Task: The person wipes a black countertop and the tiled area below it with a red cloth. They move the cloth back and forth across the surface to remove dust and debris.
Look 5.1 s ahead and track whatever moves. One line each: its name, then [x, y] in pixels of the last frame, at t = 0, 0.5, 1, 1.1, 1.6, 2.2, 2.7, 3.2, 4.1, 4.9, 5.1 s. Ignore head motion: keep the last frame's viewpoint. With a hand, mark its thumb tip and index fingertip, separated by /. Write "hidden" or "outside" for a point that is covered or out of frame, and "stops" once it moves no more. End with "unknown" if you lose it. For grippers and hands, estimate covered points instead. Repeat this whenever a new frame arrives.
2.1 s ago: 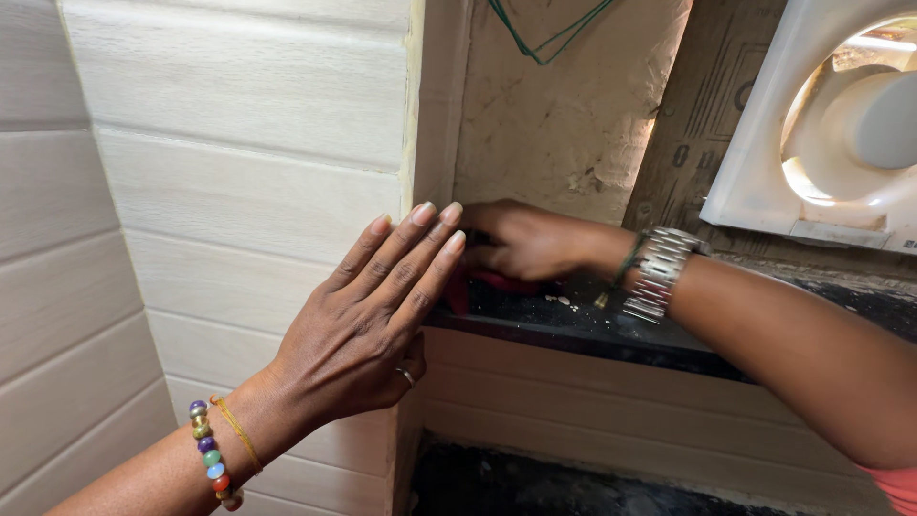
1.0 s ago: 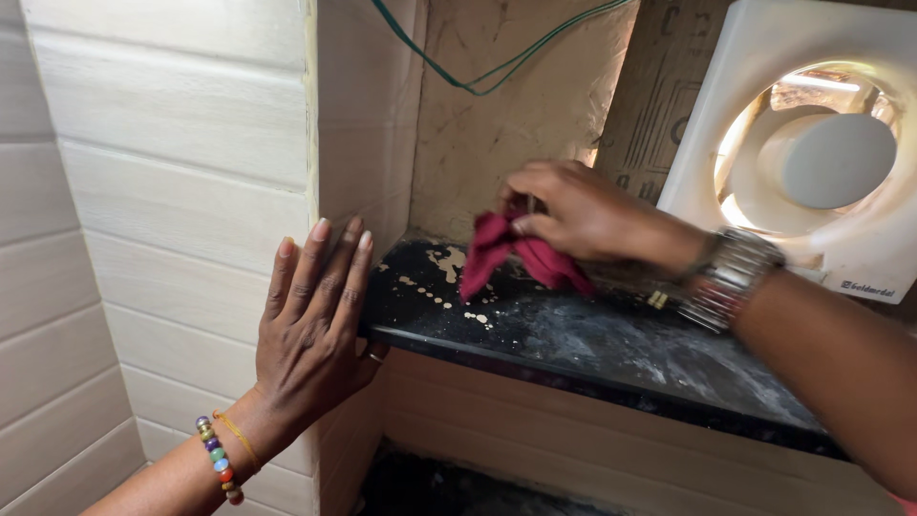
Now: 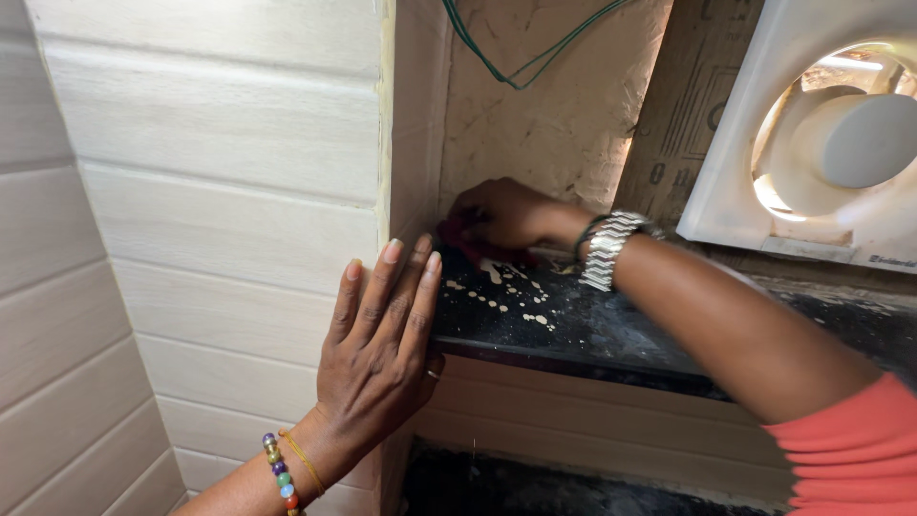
red cloth: [466, 238] [569, 285] [536, 359] [610, 421] [454, 345] [562, 243] [612, 403] [635, 259] [764, 347] [602, 408] [600, 364]
left hand: [427, 335]/[431, 257] [422, 333]/[439, 262] [421, 342]/[431, 263] [419, 341]/[430, 260] [427, 386]/[435, 272] [472, 362]/[497, 266] [464, 365]/[473, 273] [457, 363]/[468, 277] [455, 358]/[470, 278] [462, 360]/[478, 273] [465, 368]/[495, 284]
right hand: [464, 238]/[449, 221] [562, 276]/[534, 272] [528, 351]/[503, 338] [598, 416]/[564, 398] [455, 340]/[438, 318] [551, 235]/[534, 218] [623, 393]/[603, 394] [619, 248]/[606, 232] [752, 336]/[743, 332] [627, 465]/[598, 443] [655, 349]/[628, 339]

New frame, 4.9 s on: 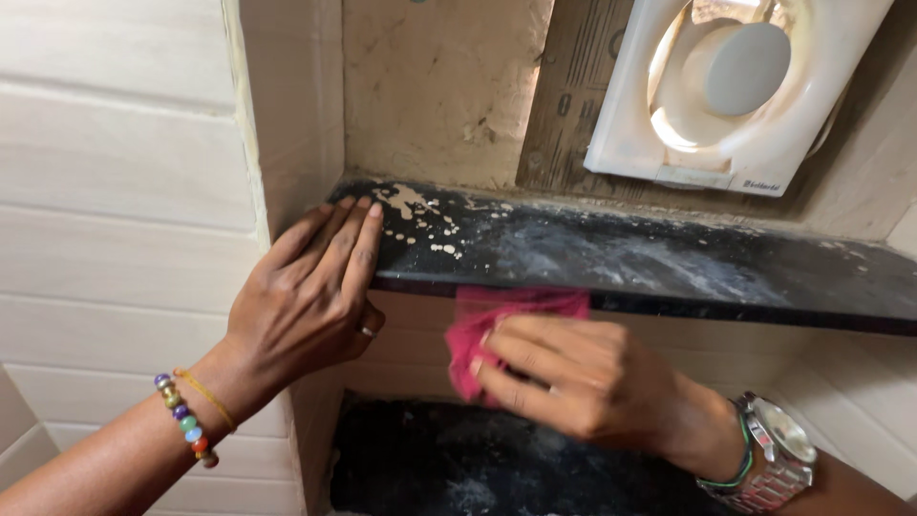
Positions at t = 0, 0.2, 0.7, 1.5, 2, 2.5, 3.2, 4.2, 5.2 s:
red cloth: [494, 333] [490, 290] [504, 270] [368, 244] [378, 212] [345, 241] [330, 262] [324, 296] [543, 242]
left hand: [359, 300]/[367, 204] [360, 307]/[384, 214] [489, 330]/[539, 276] [360, 309]/[396, 232] [374, 279]/[362, 206] [424, 305]/[409, 229] [375, 300]/[399, 236] [286, 305]/[309, 252] [540, 260]/[526, 238]
right hand: [516, 383]/[489, 366] [543, 272]/[515, 262] [543, 308]/[541, 263] [625, 271]/[608, 264] [619, 265]/[600, 263] [616, 266]/[602, 265] [592, 258]/[578, 256] [589, 266]/[571, 259] [600, 277]/[581, 260]

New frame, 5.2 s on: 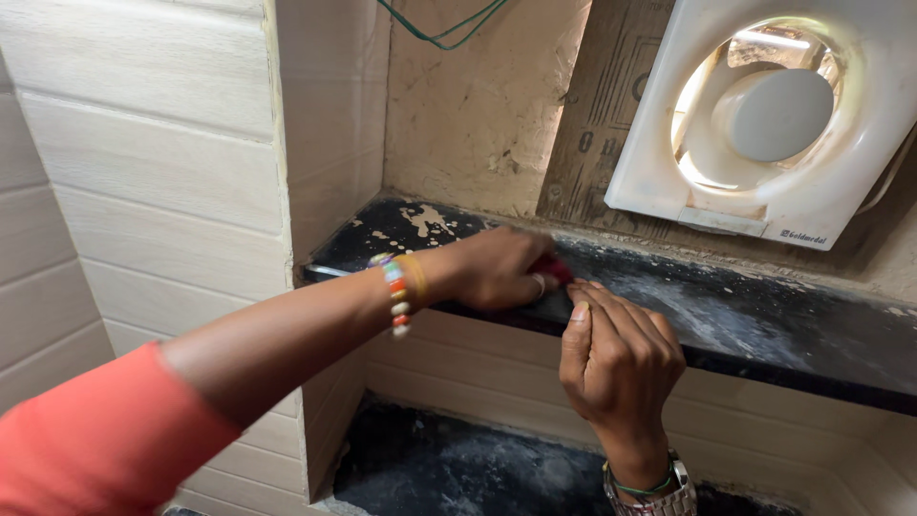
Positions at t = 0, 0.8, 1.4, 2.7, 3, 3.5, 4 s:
red cloth: [552, 271] [558, 241] [403, 303] [387, 313] [452, 241] [381, 283] [525, 300]
left hand: [544, 286]/[538, 266] [549, 243]/[557, 241] [404, 310]/[448, 319] [365, 285]/[399, 281] [429, 233]/[451, 228] [366, 277]/[381, 280] [498, 319]/[511, 303]

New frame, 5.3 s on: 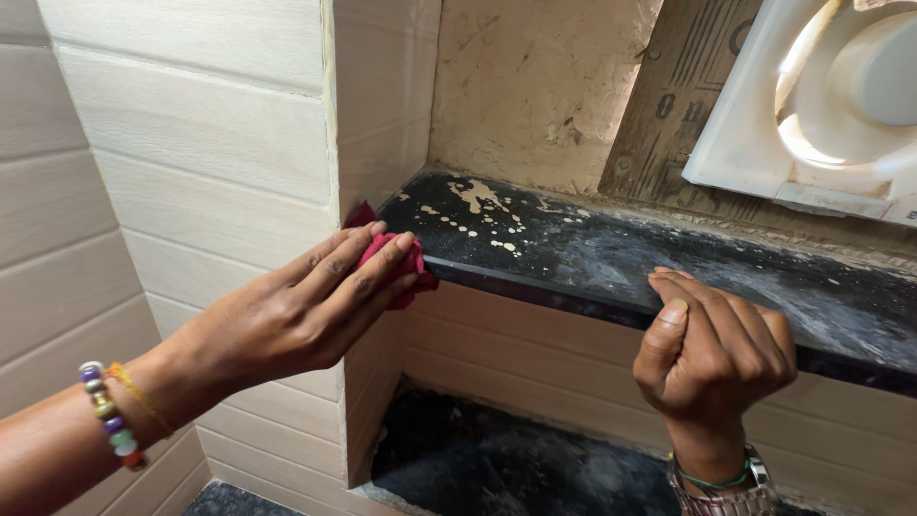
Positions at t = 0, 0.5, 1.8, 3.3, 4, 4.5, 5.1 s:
red cloth: [391, 259] [577, 291] [889, 343] [536, 248] [483, 225] [445, 206] [566, 199]
left hand: [370, 302]/[427, 273] [581, 346]/[606, 316] [427, 279]/[420, 232] [421, 284]/[415, 238] [397, 282]/[395, 268] [376, 285]/[379, 261] [401, 302]/[430, 243]
right hand: [680, 290]/[657, 284] [690, 304]/[655, 282] [895, 350]/[870, 296] [509, 247]/[510, 244] [459, 220]/[453, 212] [420, 200]/[425, 189] [548, 192]/[539, 185]

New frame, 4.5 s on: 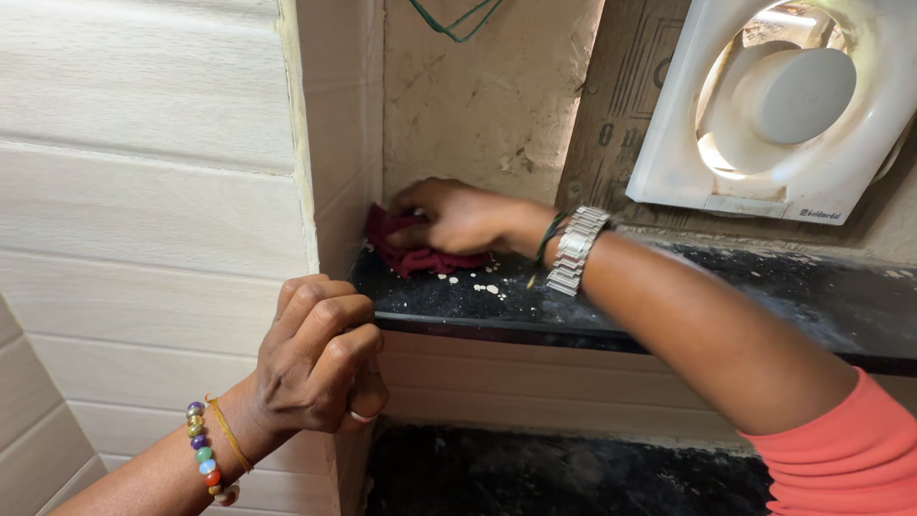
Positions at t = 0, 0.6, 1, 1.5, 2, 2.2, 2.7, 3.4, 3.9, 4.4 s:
red cloth: [413, 247] [540, 230] [538, 246] [625, 324] [607, 337] [535, 331] [625, 306] [722, 279] [617, 254] [527, 229]
left hand: [363, 353]/[369, 331] [395, 368]/[424, 304] [398, 357]/[427, 300] [392, 345]/[422, 298] [382, 345]/[415, 287] [375, 357]/[405, 291] [366, 345]/[388, 270] [401, 343]/[415, 273] [444, 347]/[419, 308] [439, 347]/[418, 314]
right hand: [388, 245]/[387, 229] [524, 227]/[509, 217] [512, 242]/[503, 234] [612, 338]/[598, 344] [627, 379]/[605, 337] [559, 359]/[542, 328] [377, 341]/[364, 330] [711, 262]/[695, 240] [611, 245]/[602, 228] [512, 211]/[487, 206]

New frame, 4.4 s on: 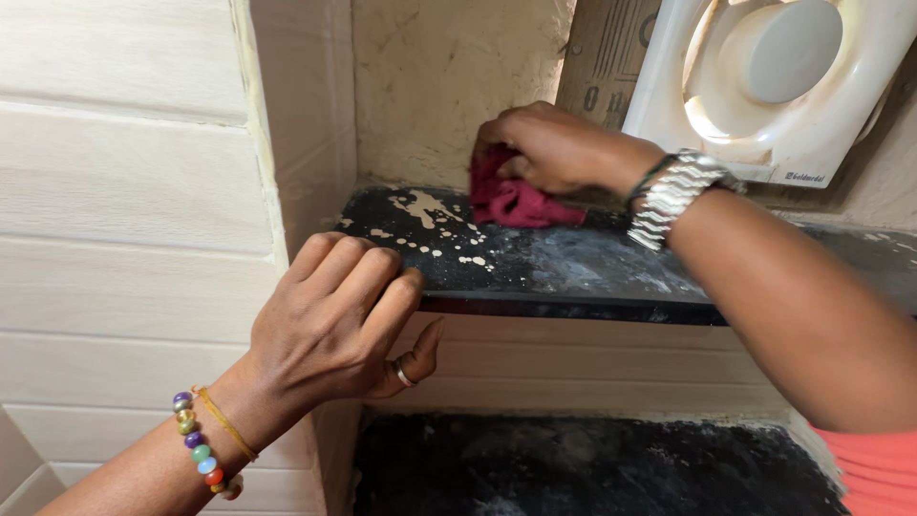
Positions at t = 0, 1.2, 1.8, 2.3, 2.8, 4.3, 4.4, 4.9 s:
red cloth: [516, 198] [459, 194] [408, 196] [485, 242] [484, 241] [557, 192] [547, 176] [527, 243]
left hand: [429, 318]/[405, 284] [369, 314]/[370, 291] [360, 327]/[371, 296] [362, 342]/[372, 290] [356, 341]/[368, 296] [413, 334]/[400, 310] [450, 335]/[422, 315] [488, 323]/[432, 303]
right hand: [499, 178]/[473, 174] [462, 189]/[435, 166] [391, 196]/[365, 174] [480, 236]/[448, 230] [499, 233]/[459, 219] [564, 180]/[526, 151] [555, 172]/[532, 141] [541, 245]/[515, 245]

